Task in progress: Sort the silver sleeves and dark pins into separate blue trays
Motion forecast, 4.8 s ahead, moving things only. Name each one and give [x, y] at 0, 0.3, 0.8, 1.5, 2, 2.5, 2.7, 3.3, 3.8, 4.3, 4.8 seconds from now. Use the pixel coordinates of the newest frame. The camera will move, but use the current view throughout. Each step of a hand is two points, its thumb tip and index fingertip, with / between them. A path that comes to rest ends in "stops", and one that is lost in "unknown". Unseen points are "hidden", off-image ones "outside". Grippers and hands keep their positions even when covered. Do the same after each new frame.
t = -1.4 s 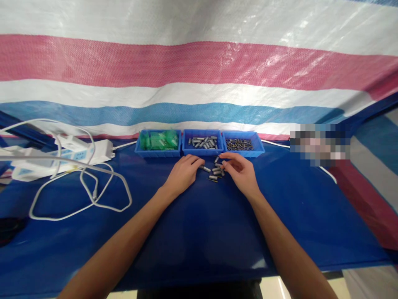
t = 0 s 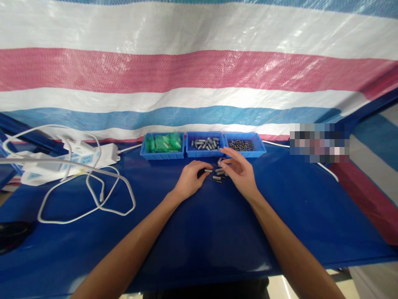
silver sleeve: [208, 170] [209, 169] [210, 166] [211, 169] [215, 160] hidden hidden hidden hidden hidden hidden
left hand: [210, 172]/[214, 170] [208, 165]/[211, 163] [210, 167]/[209, 163] [209, 167]/[209, 167] [215, 160]/[212, 160] [217, 167]/[228, 160] [218, 169]/[223, 164] [212, 169]/[216, 165] [212, 166]/[213, 162] [214, 170]/[210, 162] [213, 167]/[212, 164]
right hand: [221, 165]/[223, 149] [225, 163]/[223, 155] [232, 163]/[229, 159] [229, 163]/[226, 167] [229, 165]/[225, 164] [233, 165]/[228, 161] [229, 167]/[226, 165] [232, 162]/[230, 159] [239, 153]/[242, 145] [217, 170]/[216, 165] [219, 168]/[219, 165]

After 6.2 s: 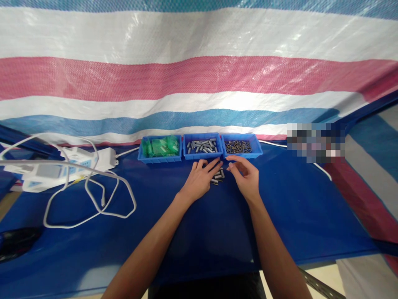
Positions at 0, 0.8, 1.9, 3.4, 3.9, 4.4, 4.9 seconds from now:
silver sleeve: hidden hidden hidden [210, 171] [211, 171] [211, 172] [237, 165]
left hand: [208, 176]/[224, 164] [209, 170]/[213, 168] [217, 179]/[215, 171] [216, 191]/[211, 182] [213, 182]/[212, 184] [212, 175]/[211, 170] [217, 178]/[221, 175]
right hand: [231, 164]/[229, 158] [228, 165]/[226, 160] [227, 165]/[226, 159] [226, 166]/[224, 162] [229, 165]/[227, 161] [216, 176]/[215, 168] [236, 164]/[235, 156]

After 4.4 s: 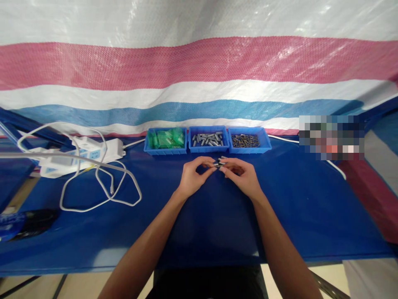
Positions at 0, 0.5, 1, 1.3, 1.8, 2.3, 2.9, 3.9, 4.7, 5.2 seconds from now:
silver sleeve: [216, 165] [244, 160] hidden hidden hidden hidden hidden hidden hidden hidden
silver sleeve: hidden hidden hidden [216, 163] [223, 164] [224, 166] [239, 159] hidden hidden hidden
silver sleeve: hidden hidden hidden hidden hidden hidden [208, 172] [218, 167] hidden hidden
left hand: [216, 168]/[216, 164] [222, 172]/[226, 169] [222, 170]/[221, 169] [216, 163]/[215, 162] [215, 164]/[215, 154] [219, 169]/[220, 159] [210, 173]/[215, 166] [218, 170]/[216, 160] [223, 173]/[228, 170] [216, 165]/[214, 160]
right hand: [222, 170]/[220, 162] [242, 159]/[242, 150] [243, 158]/[246, 146] [238, 159]/[238, 151] [227, 165]/[227, 157] [224, 166]/[223, 164] [238, 157]/[240, 149] [219, 170]/[218, 165] [250, 155]/[258, 142] [230, 162]/[230, 154]

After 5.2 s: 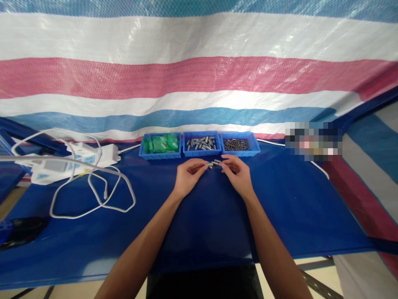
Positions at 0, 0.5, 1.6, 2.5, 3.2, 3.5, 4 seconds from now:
silver sleeve: [217, 162] [217, 162] [217, 162] [217, 162] [217, 162] [214, 164] [209, 168]
left hand: [209, 168]/[207, 163] [210, 169]/[208, 167] [209, 166]/[209, 166] [210, 171]/[206, 165] [212, 175]/[221, 164] [214, 172]/[223, 162] [207, 169]/[210, 166]
right hand: [222, 165]/[222, 157] [213, 170]/[212, 165] [225, 161]/[225, 156] [211, 171]/[211, 168] [220, 158]/[220, 150] [230, 158]/[229, 154] [224, 160]/[224, 156]

